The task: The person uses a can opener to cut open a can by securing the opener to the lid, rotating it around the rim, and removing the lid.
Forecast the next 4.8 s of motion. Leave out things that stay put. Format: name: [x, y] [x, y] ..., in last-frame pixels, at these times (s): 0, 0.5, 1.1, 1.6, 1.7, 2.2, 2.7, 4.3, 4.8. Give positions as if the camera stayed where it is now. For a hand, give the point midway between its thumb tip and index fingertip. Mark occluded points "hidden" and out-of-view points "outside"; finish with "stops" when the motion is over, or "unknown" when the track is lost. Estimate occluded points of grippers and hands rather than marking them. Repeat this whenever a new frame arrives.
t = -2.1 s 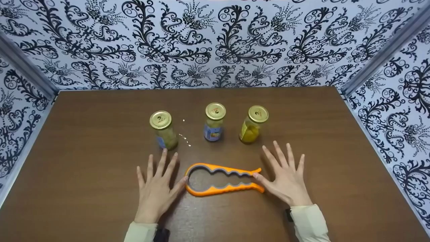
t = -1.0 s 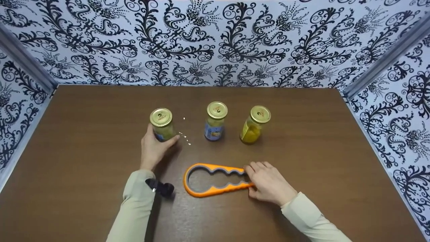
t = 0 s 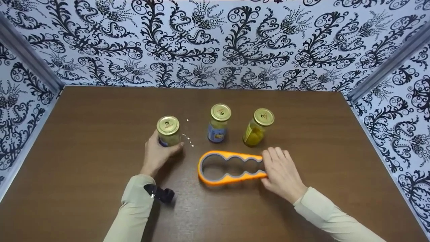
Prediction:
orange and gray jar opener: [236, 167] [242, 145] [239, 137] [225, 146] [224, 146] [224, 145] [223, 146] [228, 161] [229, 171]
glass jar with blue label and pale contents: [170, 135] [183, 145] [205, 153] [218, 157] [218, 157] [221, 157] [220, 157] hidden hidden
gold jar lid with white underside: [168, 125] [183, 136] [207, 144] [221, 148] [222, 147] [225, 145] [224, 146] [229, 159] [232, 168]
left hand: [177, 139] [190, 147] [212, 158] [223, 159] [224, 159] [226, 160] [225, 162] unknown
right hand: [266, 168] [273, 151] [272, 143] [261, 147] [260, 148] [258, 150] [257, 152] [263, 153] [263, 154]

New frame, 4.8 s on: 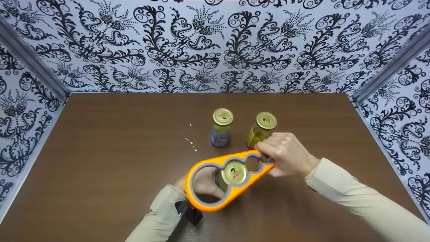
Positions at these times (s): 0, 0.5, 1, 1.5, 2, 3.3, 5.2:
orange and gray jar opener: [232, 176] [246, 164] [259, 162] [258, 168] [258, 170] [254, 176] [227, 178]
glass jar with blue label and pale contents: hidden [216, 168] [197, 154] [187, 144] [180, 132] [177, 128] [177, 128]
gold jar lid with white underside: [234, 173] [248, 162] [261, 162] [259, 168] [258, 170] [254, 175] [228, 177]
right hand: [265, 158] [277, 156] [287, 160] [286, 164] [286, 166] [282, 172] [253, 169]

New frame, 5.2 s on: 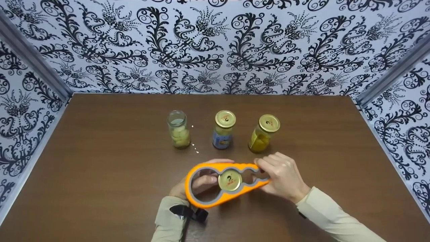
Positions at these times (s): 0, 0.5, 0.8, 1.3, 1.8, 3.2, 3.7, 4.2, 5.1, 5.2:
orange and gray jar opener: [229, 182] [226, 177] [224, 178] [229, 176] [240, 169] [251, 169] [257, 169] [259, 168] [264, 166] [264, 166]
gold jar lid with white underside: [230, 180] [228, 175] [226, 177] [221, 176] [207, 166] [182, 161] stops
right hand: [256, 172] [251, 170] [250, 171] [256, 170] [269, 170] [279, 174] [284, 175] [284, 174] [288, 174] [288, 173]

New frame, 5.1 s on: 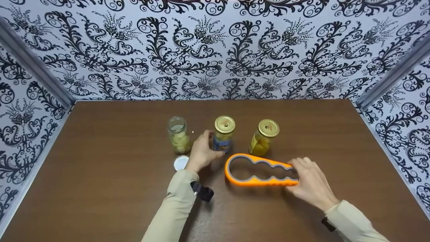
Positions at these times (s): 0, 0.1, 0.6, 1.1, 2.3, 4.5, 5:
orange and gray jar opener: [264, 171] [264, 171] [268, 169] [271, 168] [263, 150] [245, 173] [245, 183]
glass jar with blue label: [223, 138] [223, 138] [223, 137] [223, 145] [234, 161] hidden hidden
gold jar lid with white underside: [225, 124] [225, 124] [225, 124] [224, 133] [238, 151] [245, 171] [245, 182]
left hand: [220, 145] [222, 142] [228, 139] [228, 146] [238, 166] unknown

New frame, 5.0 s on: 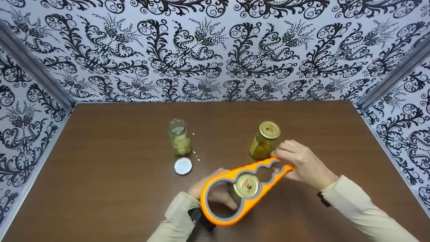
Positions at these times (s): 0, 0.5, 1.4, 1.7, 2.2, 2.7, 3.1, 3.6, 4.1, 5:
orange and gray jar opener: [247, 186] [252, 164] [266, 149] [265, 149] [266, 150] [268, 154] [268, 157] [267, 160] [262, 165] [244, 181]
glass jar with blue label: hidden hidden [224, 160] [223, 154] [221, 141] [221, 136] stops
gold jar lid with white underside: [247, 185] [250, 163] [263, 149] [263, 149] [263, 150] [265, 154] [265, 157] [264, 160] [259, 166] [241, 181]
right hand: [274, 164] [282, 164] [296, 168] [296, 169] [295, 170] [297, 173] [296, 177] [295, 179] [293, 182] [275, 189]

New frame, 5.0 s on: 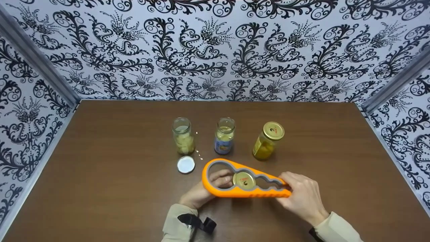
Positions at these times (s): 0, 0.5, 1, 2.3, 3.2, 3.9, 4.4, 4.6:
orange and gray jar opener: [247, 181] [240, 176] [238, 177] [254, 176] [270, 172] [287, 169] [296, 164] [300, 158]
gold jar lid with white underside: [244, 181] [238, 176] [236, 177] [233, 170] [230, 167] [230, 168] [222, 166] [219, 165]
right hand: [278, 190] [271, 185] [270, 183] [287, 181] [299, 180] [320, 179] [329, 176] [333, 172]

